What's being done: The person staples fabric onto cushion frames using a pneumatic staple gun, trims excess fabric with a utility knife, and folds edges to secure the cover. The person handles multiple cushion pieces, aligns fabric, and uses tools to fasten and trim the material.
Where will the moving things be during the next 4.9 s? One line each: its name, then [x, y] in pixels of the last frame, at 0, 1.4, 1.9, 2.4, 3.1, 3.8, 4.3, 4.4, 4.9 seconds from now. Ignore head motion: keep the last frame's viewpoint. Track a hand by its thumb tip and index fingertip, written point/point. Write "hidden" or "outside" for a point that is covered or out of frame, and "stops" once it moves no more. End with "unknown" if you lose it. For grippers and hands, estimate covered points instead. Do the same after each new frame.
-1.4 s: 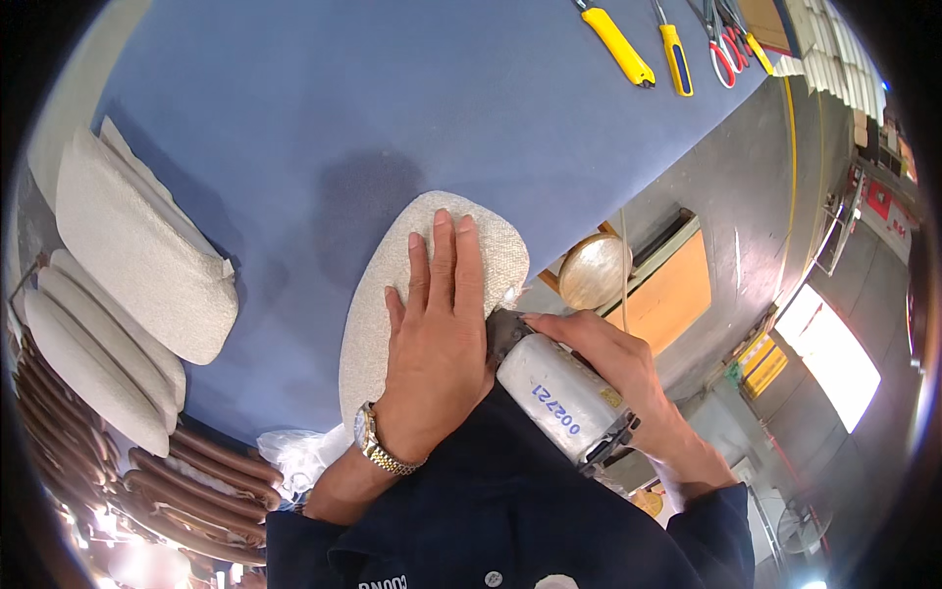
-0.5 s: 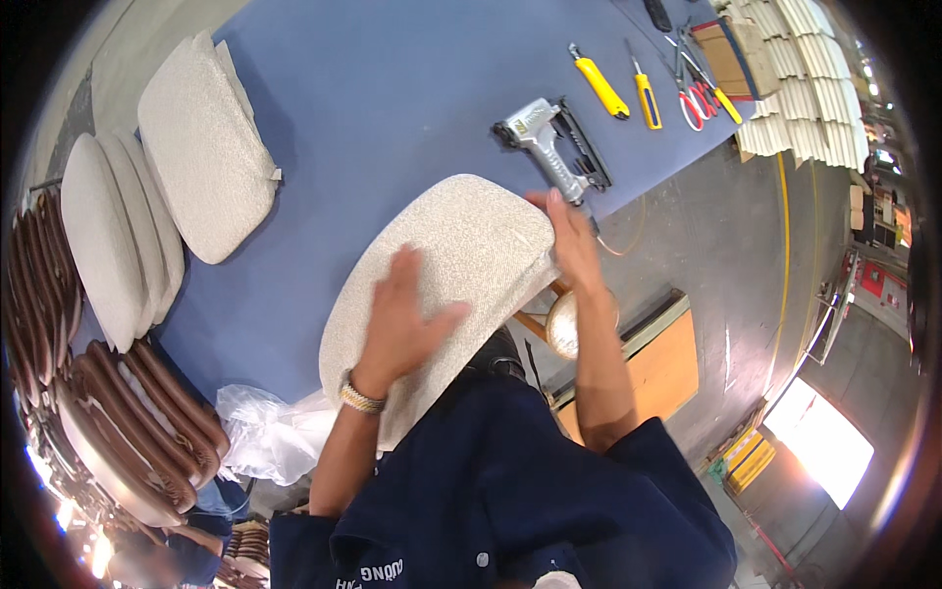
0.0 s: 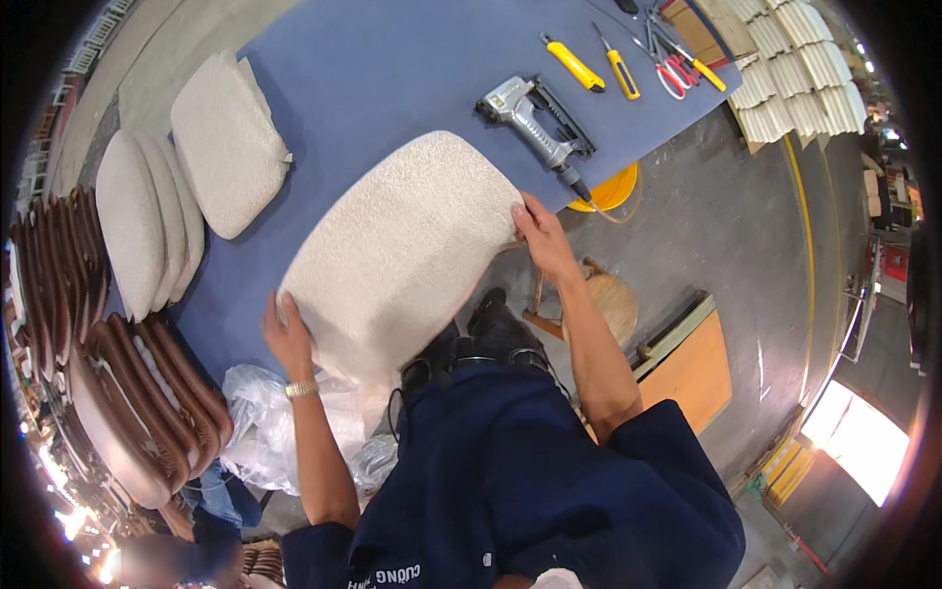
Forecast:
beige fabric-covered cushion panel: [400, 253] [400, 248] [395, 248] [396, 246] [396, 251] [370, 242] [384, 264] [376, 270] [327, 282]
left hand: [289, 296]/[273, 293] [463, 273]/[468, 232] [463, 275]/[472, 237] [463, 285]/[472, 237] [443, 274]/[430, 230] [279, 317]/[278, 321] [313, 313]/[336, 318] [302, 307]/[334, 303] [305, 302]/[348, 312]
right hand: [513, 208]/[504, 200] [485, 246]/[494, 218] [481, 235]/[487, 233] [501, 227]/[504, 210] [493, 248]/[498, 213] [524, 300]/[517, 299] [392, 330]/[398, 334] [397, 324]/[402, 338] [317, 346]/[353, 353]

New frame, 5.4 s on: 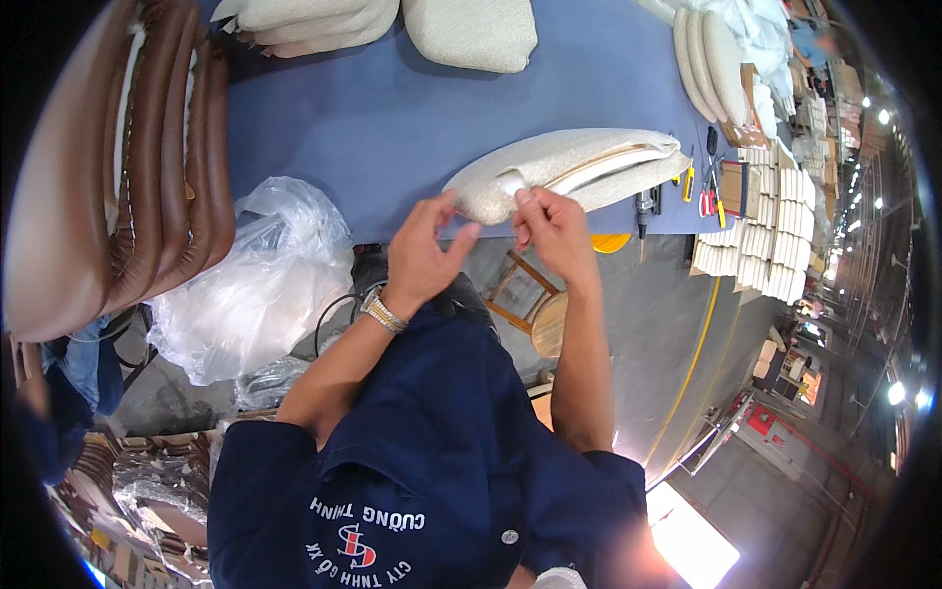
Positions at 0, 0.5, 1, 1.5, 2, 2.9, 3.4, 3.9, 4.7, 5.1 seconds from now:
beige fabric-covered cushion panel: [567, 171] [567, 159] [602, 150] [621, 146] [645, 137] [653, 134] [662, 120] [666, 119] [752, 137] [754, 162]
left hand: [476, 232]/[454, 195] [498, 175]/[522, 132] [604, 89]/[582, 64] [656, 100]/[615, 73] [646, 77]/[639, 68] [669, 84]/[657, 93] [668, 87]/[657, 70] [662, 87]/[675, 70] [729, 36]/[725, 86] [736, 41]/[725, 107]
right hand: [518, 193]/[514, 218] [614, 173]/[624, 113] [626, 105]/[625, 79] [651, 71]/[646, 59] [657, 69]/[650, 71] [676, 83]/[675, 84] [671, 70]/[663, 72] [679, 80]/[673, 78] [785, 215]/[774, 213] [764, 256]/[762, 250]

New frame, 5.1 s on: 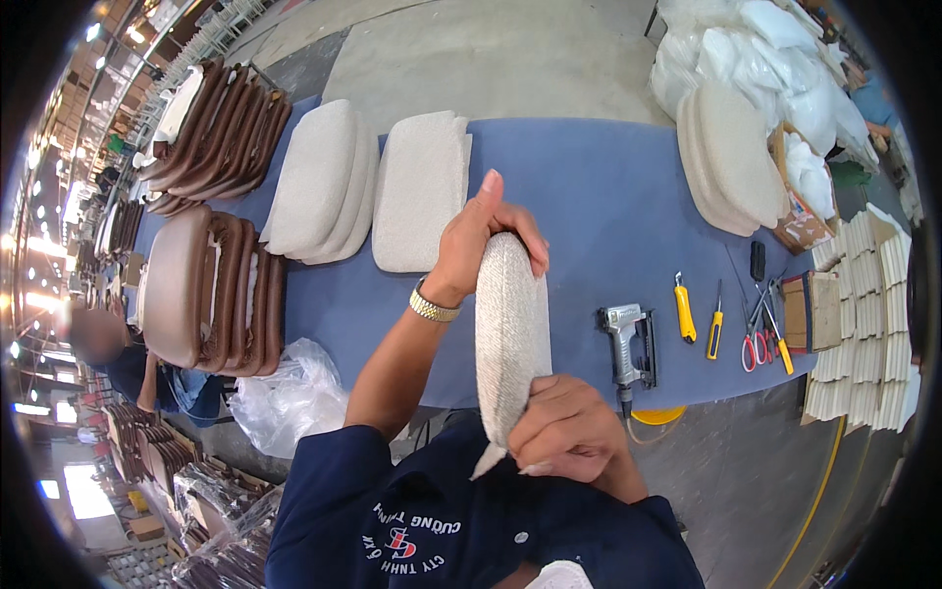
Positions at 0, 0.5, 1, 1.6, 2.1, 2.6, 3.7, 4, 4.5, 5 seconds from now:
beige fabric-covered cushion panel: [512, 342] [496, 355] [551, 298] [567, 276] [556, 232] [568, 253] [568, 232] [570, 233] [577, 248] [578, 259]
silver pneumatic staple gun: [627, 343] [627, 343] [627, 343] [627, 343] [627, 343] [627, 343] [627, 343] [627, 343] [627, 343] [650, 350]
left hand: [482, 175]/[537, 264] [487, 245]/[539, 261] [538, 271]/[554, 281] [574, 201]/[578, 189] [562, 213]/[569, 202] [602, 178]/[606, 216] [588, 185]/[604, 193] [590, 209]/[607, 186] [592, 220]/[611, 187] [595, 217]/[610, 184]
right hand: [523, 475]/[524, 466] [500, 481]/[503, 477] [582, 172]/[575, 180] [600, 178]/[593, 190] [591, 193]/[583, 207] [604, 200]/[600, 209] [596, 208]/[594, 219] [598, 209]/[596, 217] [628, 363]/[603, 364] [653, 367]/[635, 371]

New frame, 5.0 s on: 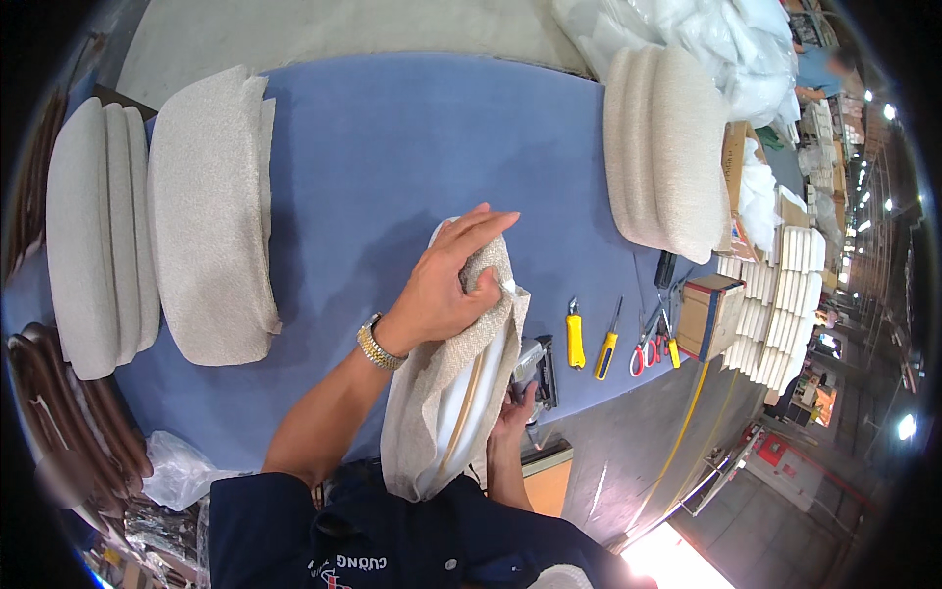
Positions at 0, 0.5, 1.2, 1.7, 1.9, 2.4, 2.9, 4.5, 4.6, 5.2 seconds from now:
beige fabric-covered cushion panel: [453, 365] [450, 372] [454, 363] [453, 358] [452, 352] [442, 342] [452, 347] [453, 318] [452, 317] [461, 316]
silver pneumatic staple gun: [533, 374] [528, 369] [566, 347] [556, 325] [549, 320] [536, 312] [546, 315] [542, 299] [541, 300] [558, 305]
left hand: [480, 278]/[511, 219] [473, 279]/[503, 217] [481, 293]/[516, 219] [483, 302]/[519, 220] [480, 306]/[516, 220] [490, 225]/[519, 227] [508, 213]/[506, 258] [519, 217]/[495, 256] [520, 216]/[495, 256] [528, 215]/[505, 254]
right hand: [535, 382]/[514, 384] [518, 400]/[540, 365] [564, 383]/[555, 298] [560, 356]/[529, 296] [558, 352]/[521, 296] [548, 340]/[506, 291] [558, 336]/[518, 295] [548, 321]/[507, 273] [548, 322]/[507, 274] [557, 329]/[527, 271]

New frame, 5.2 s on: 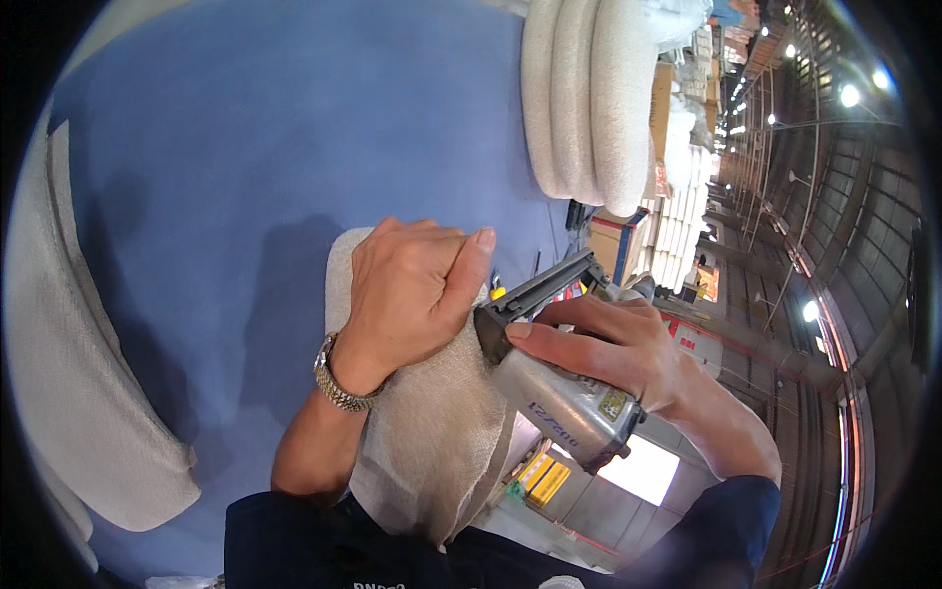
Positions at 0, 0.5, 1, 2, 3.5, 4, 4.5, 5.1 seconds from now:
beige fabric-covered cushion panel: [425, 398] [426, 429] [427, 440] [411, 429] [439, 445] [420, 434] [434, 440] [415, 427]
silver pneumatic staple gun: [561, 373] [518, 345] [453, 357] [424, 377] stops
yellow utility knife: [496, 289] hidden hidden [492, 292] [526, 344] [519, 340] [497, 370] [492, 389]
left hand: [485, 234]/[449, 284] [453, 220]/[440, 270] [449, 318]/[436, 250] [360, 337]/[348, 307] [391, 322]/[402, 269] [415, 284]/[415, 239] [405, 297]/[393, 277] [373, 309]/[366, 289]
right hand: [547, 381]/[512, 333] [535, 401]/[502, 320] [458, 384]/[476, 340] [480, 293]/[500, 273] [526, 341]/[516, 286] [512, 339]/[523, 285] [480, 355]/[509, 306] [460, 363]/[489, 321]

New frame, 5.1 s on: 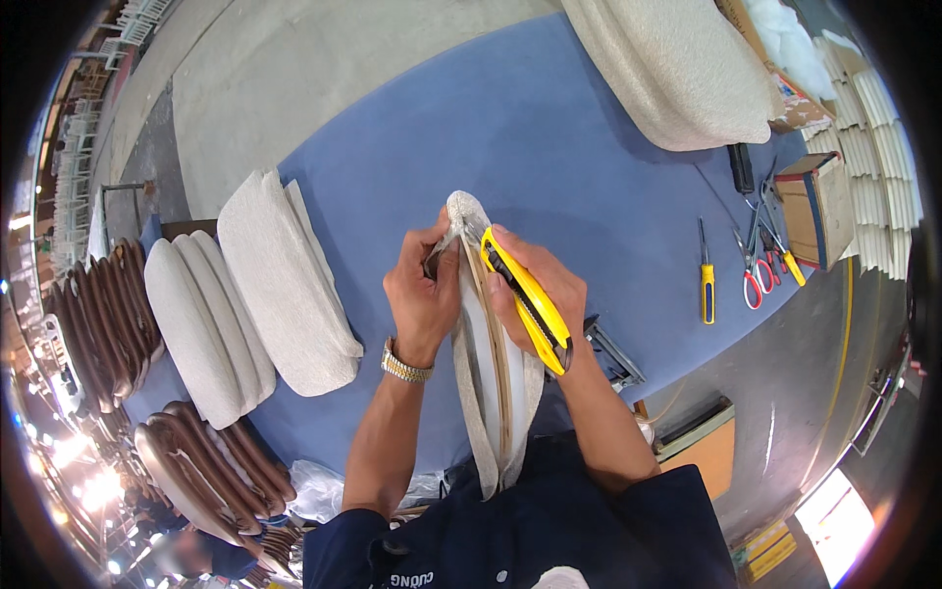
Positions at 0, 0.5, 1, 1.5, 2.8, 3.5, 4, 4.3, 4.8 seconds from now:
yellow utility knife: [525, 300] [524, 307] [528, 301] [532, 298] [543, 312] [526, 305] [530, 295] [530, 298] [531, 304]
right hand: [496, 274]/[497, 232] [496, 276]/[500, 237] [498, 274]/[501, 238] [503, 267]/[499, 235] [514, 278]/[511, 247] [495, 272]/[493, 243] [498, 267]/[494, 235] [498, 273]/[493, 244] [499, 274]/[499, 242]

